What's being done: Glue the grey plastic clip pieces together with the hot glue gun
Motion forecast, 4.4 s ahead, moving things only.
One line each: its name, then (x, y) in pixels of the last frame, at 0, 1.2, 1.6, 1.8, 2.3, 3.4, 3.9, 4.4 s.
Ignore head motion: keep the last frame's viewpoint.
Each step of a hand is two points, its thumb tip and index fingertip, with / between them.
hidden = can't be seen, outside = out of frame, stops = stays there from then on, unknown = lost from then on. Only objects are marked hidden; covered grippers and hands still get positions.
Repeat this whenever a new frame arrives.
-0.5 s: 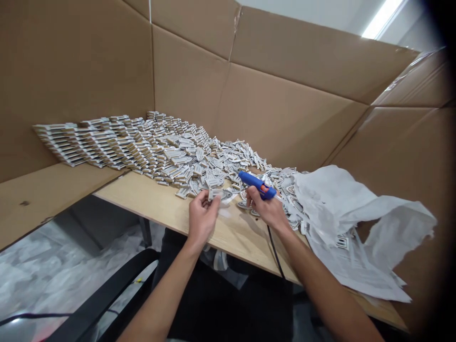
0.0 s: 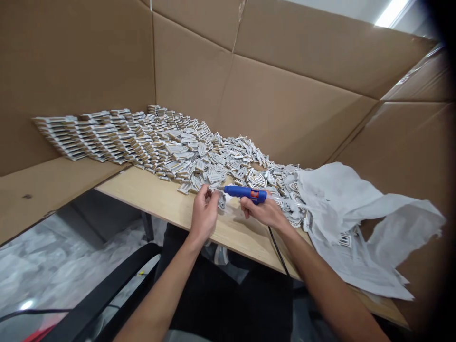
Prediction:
blue hot glue gun: (246, 193) (243, 194) (239, 200) (236, 202) (252, 183) (256, 181) (252, 186) (252, 184)
left hand: (219, 190)/(217, 197) (220, 191)/(218, 198) (219, 191)/(217, 197) (221, 191)/(218, 197) (232, 194)/(227, 191) (199, 180)/(193, 181) (226, 206)/(224, 200) (229, 204)/(229, 207)
right hand: (239, 197)/(246, 215) (234, 200)/(247, 213) (229, 207)/(241, 211) (228, 208)/(239, 208) (237, 188)/(240, 198) (242, 186)/(244, 195) (246, 196)/(251, 193) (250, 193)/(254, 191)

